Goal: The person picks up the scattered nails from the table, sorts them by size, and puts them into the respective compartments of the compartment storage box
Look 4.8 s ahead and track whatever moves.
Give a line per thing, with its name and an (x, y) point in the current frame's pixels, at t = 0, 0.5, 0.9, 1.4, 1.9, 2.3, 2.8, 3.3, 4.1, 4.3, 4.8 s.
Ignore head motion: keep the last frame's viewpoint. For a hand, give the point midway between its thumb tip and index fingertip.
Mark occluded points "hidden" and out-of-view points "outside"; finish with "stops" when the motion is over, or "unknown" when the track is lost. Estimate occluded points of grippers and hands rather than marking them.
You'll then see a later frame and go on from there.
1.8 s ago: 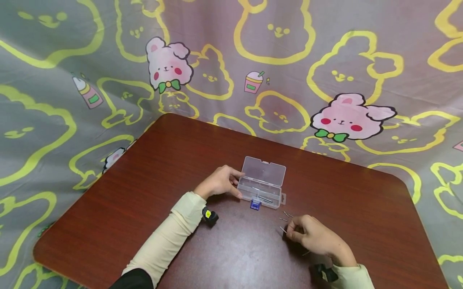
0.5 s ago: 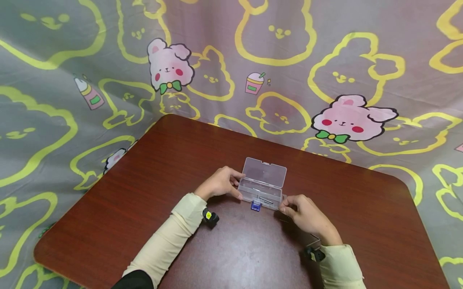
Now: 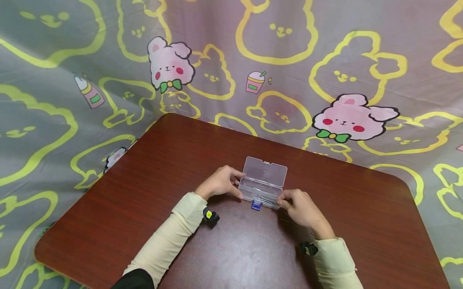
long silver nail: (314, 242) (314, 242) (314, 242) (314, 242) (314, 242) (314, 242) (314, 242) (314, 242) (314, 243) (312, 240) (307, 233)
right hand: (279, 204) (277, 201) (274, 200) (277, 199) (284, 207) (292, 213) (301, 224) (311, 235) (318, 242) (318, 242) (315, 231)

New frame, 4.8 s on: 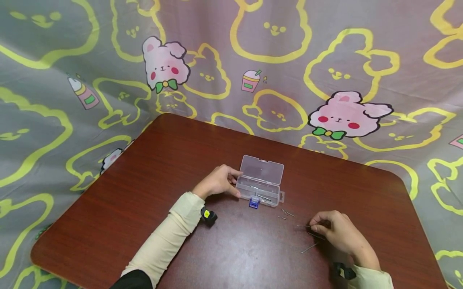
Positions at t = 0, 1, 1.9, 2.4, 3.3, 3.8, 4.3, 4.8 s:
long silver nail: (304, 230) (291, 207) (281, 196) (275, 191) (260, 186) stops
right hand: (311, 228) (298, 209) (287, 198) (282, 194) (274, 190) (279, 193) (287, 202) (300, 213)

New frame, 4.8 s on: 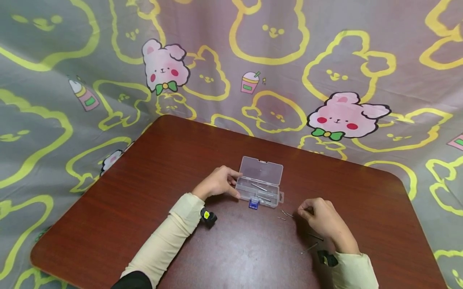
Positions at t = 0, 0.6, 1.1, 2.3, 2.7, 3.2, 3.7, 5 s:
medium silver nail: (316, 238) (316, 238) (314, 237) (298, 217) (290, 210) (277, 199) (269, 195) (264, 199)
right hand: (299, 213) (311, 230) (316, 240) (305, 220) (294, 211) (283, 205) (274, 199) (273, 198)

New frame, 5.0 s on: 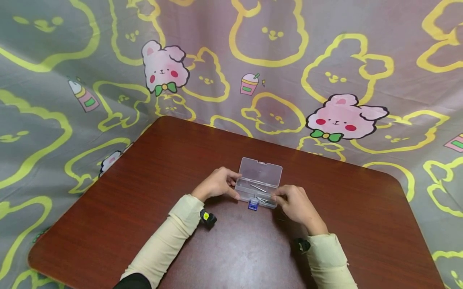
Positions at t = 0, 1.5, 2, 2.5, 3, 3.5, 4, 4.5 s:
long silver nail: (308, 251) (308, 251) (308, 251) (308, 252) (309, 256) (307, 253) (304, 241) (299, 230)
right hand: (272, 199) (296, 227) (304, 236) (312, 250) (315, 257) (315, 256) (312, 246) (307, 233)

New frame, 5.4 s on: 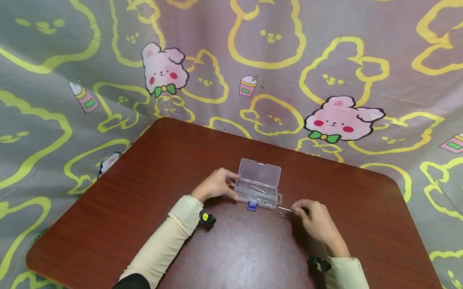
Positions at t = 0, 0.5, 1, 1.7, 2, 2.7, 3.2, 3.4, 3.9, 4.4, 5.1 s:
long silver nail: (286, 209) (281, 202) (275, 196) (272, 190) (269, 189) (261, 185) stops
right hand: (294, 210) (288, 202) (282, 196) (278, 191) (275, 189) (268, 188) (269, 188) (273, 189) (280, 197) (285, 207) (287, 220)

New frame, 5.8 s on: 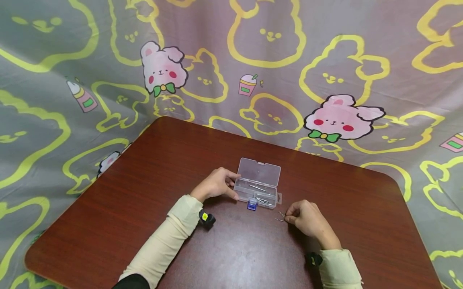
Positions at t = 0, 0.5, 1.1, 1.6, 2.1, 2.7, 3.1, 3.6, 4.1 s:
short silver nail: (286, 214) (285, 214) (284, 210) (277, 203) (268, 198) (259, 194) (252, 192) (248, 191) (247, 193)
right hand: (287, 220) (291, 220) (290, 211) (281, 205) (272, 200) (261, 195) (254, 193) (250, 192) (249, 193)

